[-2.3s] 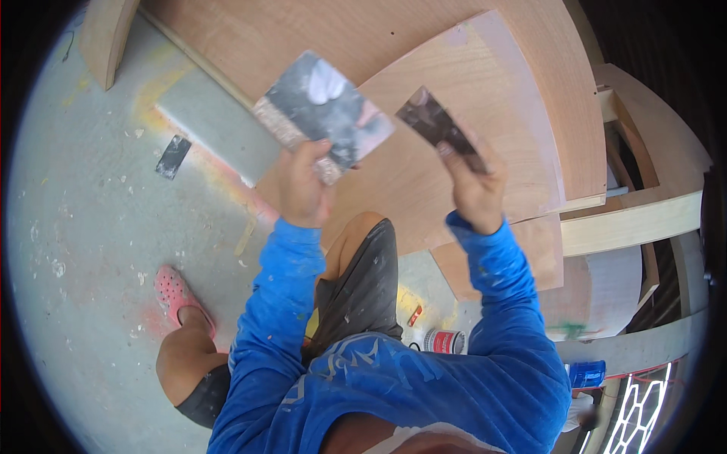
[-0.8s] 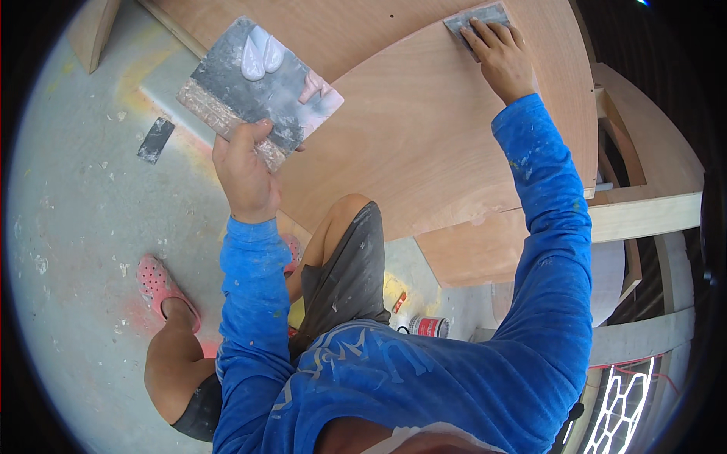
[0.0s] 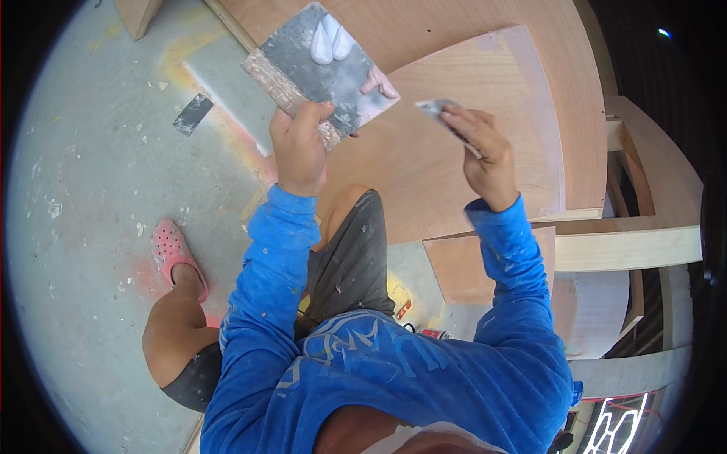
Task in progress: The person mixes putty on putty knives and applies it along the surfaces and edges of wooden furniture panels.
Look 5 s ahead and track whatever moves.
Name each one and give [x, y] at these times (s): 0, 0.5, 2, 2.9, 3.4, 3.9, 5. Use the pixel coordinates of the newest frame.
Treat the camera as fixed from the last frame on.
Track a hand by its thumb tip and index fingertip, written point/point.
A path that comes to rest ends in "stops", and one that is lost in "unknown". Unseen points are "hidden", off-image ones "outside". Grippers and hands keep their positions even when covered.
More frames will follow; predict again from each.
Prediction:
wide putty knife with putty blobs: [323, 75] [272, 67] [221, 131] [272, 98] [356, 137] [136, 35] [274, 2]
small dark putty knife: [448, 123] [507, 68] [358, 117] [408, 106] [462, 181] [323, 125] [366, 110]
left hand: [325, 107]/[329, 86] [272, 97]/[270, 76] [196, 105]/[204, 81] [272, 115]/[275, 96] [361, 184]/[355, 148] [126, 102]/[121, 77] outside/[265, 2]
right hand: [466, 138]/[446, 111] [514, 97]/[497, 71] [353, 137]/[345, 120] [397, 130]/[395, 107] [461, 188]/[473, 178] [332, 136]/[327, 111] [353, 130]/[374, 104]

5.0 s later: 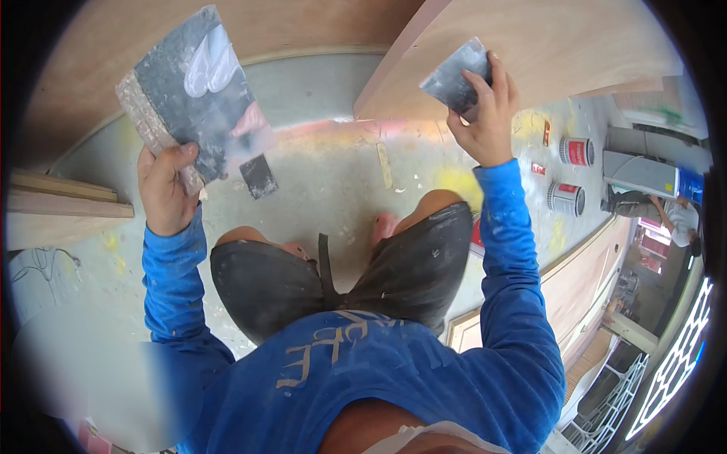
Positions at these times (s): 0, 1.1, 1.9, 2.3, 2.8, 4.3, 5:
wide putty knife with putty blobs: [195, 100] [144, 284] [235, 162] [178, 197] [215, 177] [213, 209] [223, 186]
small dark putty knife: [460, 77] [447, 42] [392, 152] [464, 44] [412, 120] [355, 128] [358, 128]
left hand: [182, 149]/[188, 112] [156, 329]/[140, 291] [237, 203]/[244, 156] [174, 238]/[175, 201] [213, 209]/[215, 173] [205, 251]/[199, 202] [212, 231]/[207, 178]
right hand: [463, 110]/[470, 72] [454, 69]/[443, 49] [421, 170]/[413, 151] [454, 70]/[451, 51] [423, 127]/[422, 108] [357, 126]/[363, 124] [357, 126]/[361, 123]

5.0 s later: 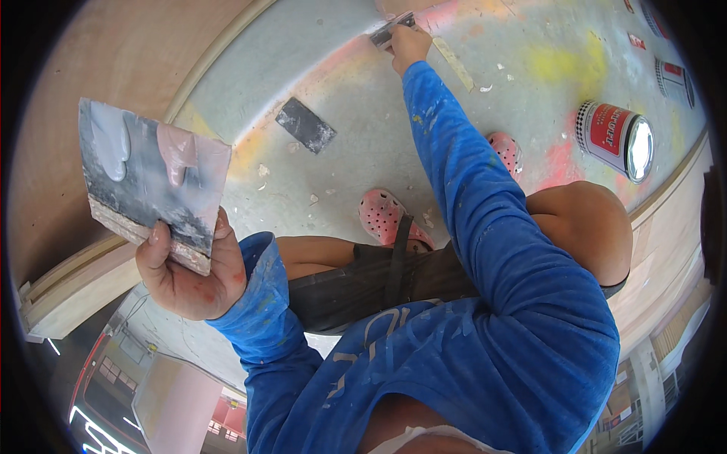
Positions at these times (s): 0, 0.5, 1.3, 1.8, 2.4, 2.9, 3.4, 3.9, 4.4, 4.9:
wide putty knife with putty blobs: [153, 182] [167, 157] [168, 162] [187, 142] [194, 146] [192, 142] [201, 131] [193, 99] [120, 180] [78, 238]
small dark putty knife: [393, 30] [370, 58] [385, 29] [392, 44] [388, 52] [399, 32] [429, 12] [400, 13] [269, 77] [243, 13]
left hand: [152, 236]/[136, 184] [152, 220]/[139, 164] [161, 229]/[142, 168] [174, 216]/[161, 149] [183, 229]/[163, 152] [190, 234]/[166, 155] [193, 217]/[170, 141] [198, 146]/[189, 100] [151, 200]/[138, 170] [98, 263]/[79, 233]
right hand: [390, 26]/[394, 23] [374, 58]/[374, 52] [388, 20]/[388, 18] [394, 43]/[393, 41] [402, 48]/[400, 45] [417, 26]/[410, 24] [422, 8]/[421, 2] [412, 25]/[411, 1] [304, 78]/[238, 80] outside

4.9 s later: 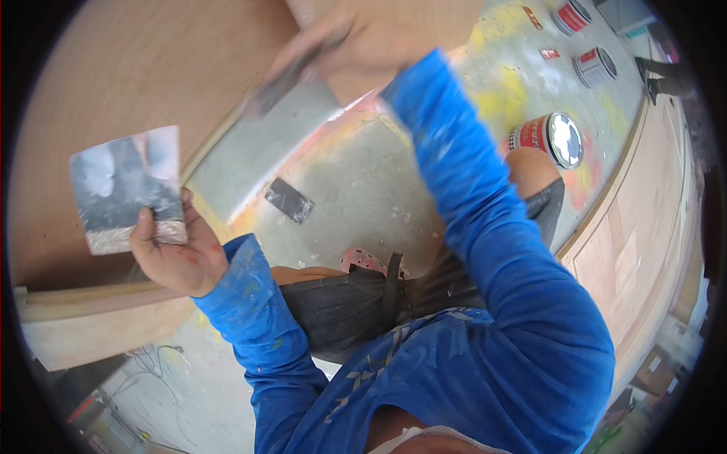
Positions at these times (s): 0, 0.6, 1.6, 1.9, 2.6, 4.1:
wide putty knife with putty blobs: [128, 190] outside hidden outside outside outside
small dark putty knife: [295, 70] [515, 33] [513, 30] [470, 51] [481, 44] outside
left hand: [140, 215]/[127, 190] outside outside outside outside outside
right hand: [318, 66]/[285, 57] [521, 36]/[520, 32] [517, 32]/[514, 31] [474, 49]/[472, 54] [484, 41]/[480, 44] outside

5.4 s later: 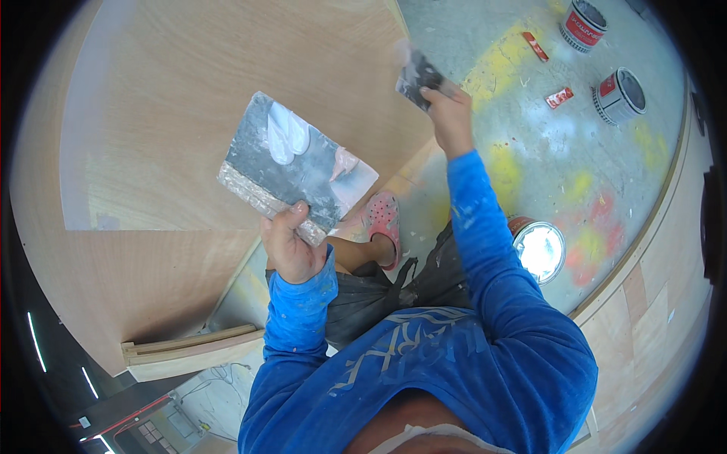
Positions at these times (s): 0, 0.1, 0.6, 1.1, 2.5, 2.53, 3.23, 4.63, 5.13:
wide putty knife with putty blobs: [296, 168] [297, 163] [257, 168] [186, 58] [76, 104] [73, 108] [87, 135] [70, 151] [99, 153]
small dark putty knife: [423, 79] [434, 90] [379, 160] [357, 45] hidden hidden hidden hidden hidden
left hand: [297, 208]/[289, 169] [302, 201]/[292, 163] [281, 211]/[276, 183] [190, 124]/[204, 64] [64, 154]/[80, 129] [61, 158]/[78, 132] [78, 196]/[95, 159] [62, 213]/[75, 175] [95, 211]/[109, 185]
right hand: [423, 93]/[422, 77] [435, 111]/[433, 92] [439, 180]/[389, 171] [408, 58]/outside unknown

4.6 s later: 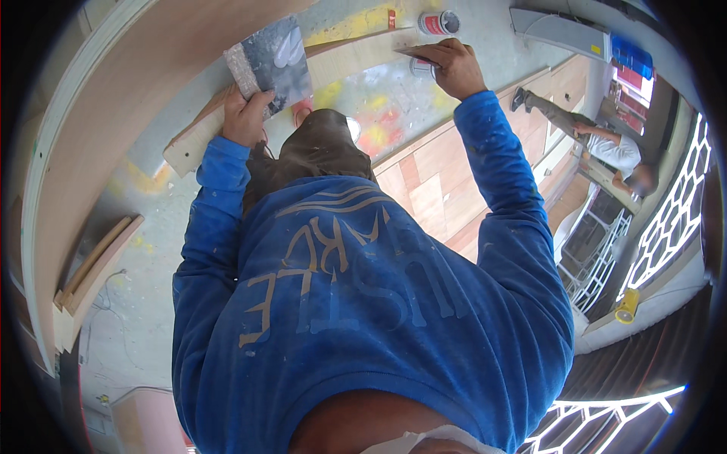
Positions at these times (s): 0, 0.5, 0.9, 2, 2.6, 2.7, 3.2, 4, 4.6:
wide putty knife with putty blobs: [269, 66] [254, 65] [244, 71] [199, 74] [211, 108] [209, 109] [215, 115] [201, 116] [218, 107]
small dark putty knife: [418, 54] [408, 43] [442, 48] [340, 78] [317, 93] [316, 101] [317, 96] [334, 73] [333, 136]
left hand: [269, 92]/[272, 78] [256, 92]/[257, 82] [249, 91]/[250, 80] [221, 108]/[212, 85] [205, 132]/[213, 115] [207, 132]/[215, 115] [212, 138]/[219, 123] [199, 136]/[202, 125] [210, 126]/[221, 117]
right hand: [438, 59]/[417, 47] [429, 58]/[412, 53] [459, 60]/[441, 54] [374, 77]/[346, 69] [328, 104]/[317, 94] [323, 112]/[313, 104] [335, 110]/[324, 94] [336, 84]/[339, 73] [339, 144]/[345, 127]

